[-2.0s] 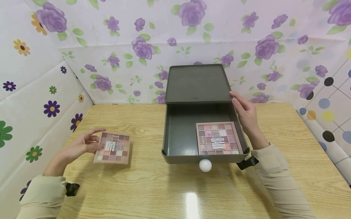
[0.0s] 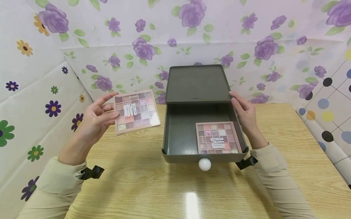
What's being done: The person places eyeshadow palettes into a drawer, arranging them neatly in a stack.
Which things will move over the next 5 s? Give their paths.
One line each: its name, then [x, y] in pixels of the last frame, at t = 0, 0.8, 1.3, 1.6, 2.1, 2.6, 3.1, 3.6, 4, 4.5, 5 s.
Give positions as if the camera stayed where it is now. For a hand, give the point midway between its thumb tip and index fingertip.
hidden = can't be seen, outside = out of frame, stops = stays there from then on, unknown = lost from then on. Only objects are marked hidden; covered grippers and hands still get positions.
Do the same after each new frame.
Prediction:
pink eyeshadow palette: [137, 111] [171, 112] [197, 117] [207, 123] [221, 131] [220, 134] stops
left hand: [119, 102] [151, 104] [177, 108] [188, 112] [201, 121] [202, 124] [192, 132] [198, 164] [207, 171] [207, 166] [205, 163]

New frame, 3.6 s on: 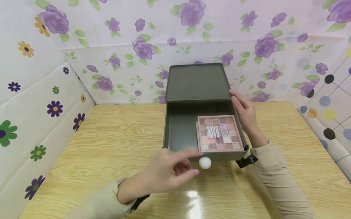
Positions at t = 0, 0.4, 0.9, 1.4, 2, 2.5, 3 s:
pink eyeshadow palette: [220, 133] [220, 133] [220, 133] [218, 132] [218, 131] [217, 122] [215, 111]
dark green drawer with white knob: [204, 133] [204, 133] [204, 133] [203, 132] [203, 130] [203, 123] [201, 116]
left hand: [198, 163] [206, 169] [207, 164] [205, 162] [205, 160] [205, 149] [203, 135]

